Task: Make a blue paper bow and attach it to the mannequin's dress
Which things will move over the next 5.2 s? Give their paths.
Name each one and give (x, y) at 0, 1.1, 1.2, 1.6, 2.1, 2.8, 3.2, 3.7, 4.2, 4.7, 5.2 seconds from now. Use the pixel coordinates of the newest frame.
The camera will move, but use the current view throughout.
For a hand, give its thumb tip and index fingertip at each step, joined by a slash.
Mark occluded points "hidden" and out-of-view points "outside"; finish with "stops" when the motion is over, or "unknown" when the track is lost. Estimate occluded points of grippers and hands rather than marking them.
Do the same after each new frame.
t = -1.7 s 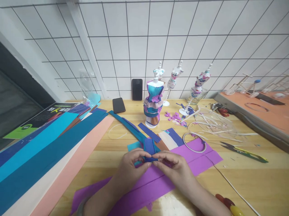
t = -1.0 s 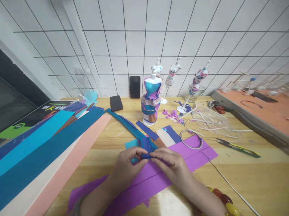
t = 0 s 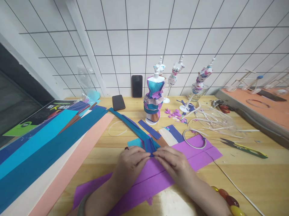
small dark blue crepe paper piece: (150, 148) (150, 148) (150, 148) (151, 148) (147, 155) (146, 157) (146, 157) (146, 157) (146, 157) (145, 157) (145, 151)
left hand: (147, 157)/(152, 156) (149, 158)/(152, 158) (149, 158)/(152, 157) (151, 159)/(151, 154) (149, 151)/(144, 142) (149, 155)/(145, 142) (148, 156)/(146, 143) (149, 155)/(146, 143) (150, 157)/(147, 141) (151, 164)/(150, 145) (153, 158)/(143, 135)
right hand: (158, 158)/(151, 156) (157, 157)/(153, 155) (157, 157)/(154, 156) (157, 157)/(154, 155) (154, 165)/(149, 166) (153, 167)/(148, 168) (153, 167)/(146, 166) (153, 167)/(145, 167) (155, 166)/(147, 168) (157, 165)/(149, 167) (155, 159)/(153, 144)

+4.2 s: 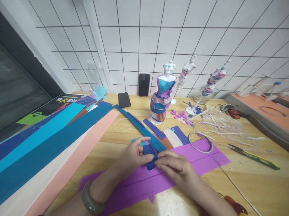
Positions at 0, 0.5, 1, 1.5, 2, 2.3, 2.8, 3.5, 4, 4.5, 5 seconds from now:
small dark blue crepe paper piece: (151, 155) (150, 156) (150, 149) (152, 152) (150, 156) (150, 154) (150, 153) (154, 158) (155, 164) (156, 165) (158, 167)
left hand: (156, 156)/(152, 140) (156, 163)/(155, 144) (158, 156)/(148, 134) (161, 163)/(151, 135) (157, 163)/(152, 136) (157, 159)/(151, 135) (157, 156)/(150, 136) (157, 158)/(154, 156) (157, 157)/(154, 156) (157, 157)/(155, 155) (155, 156)/(155, 154)
right hand: (159, 165)/(152, 166) (162, 164)/(154, 165) (161, 158)/(158, 143) (161, 154)/(160, 142) (160, 158)/(159, 143) (158, 161)/(158, 144) (157, 160)/(157, 160) (158, 159)/(156, 157) (159, 156)/(158, 156) (160, 158)/(157, 157) (162, 157)/(158, 155)

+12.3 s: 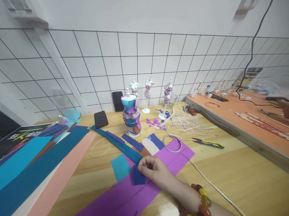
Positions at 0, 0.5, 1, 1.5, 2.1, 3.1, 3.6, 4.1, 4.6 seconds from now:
right hand: (137, 168)/(139, 172) (137, 168)/(139, 172) (139, 163)/(141, 167) (138, 170)/(137, 174) (136, 171)/(135, 172) (137, 170)/(135, 171) (136, 172)/(133, 174) (135, 176)/(134, 173) (137, 173)/(134, 172)

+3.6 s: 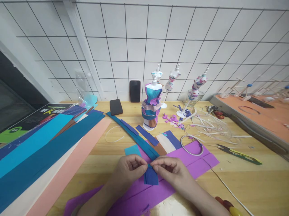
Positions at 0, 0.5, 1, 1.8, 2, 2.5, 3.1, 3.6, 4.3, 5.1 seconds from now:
small dark blue crepe paper piece: (151, 174) (150, 172) (150, 169) (150, 168) (150, 168) (151, 169) stops

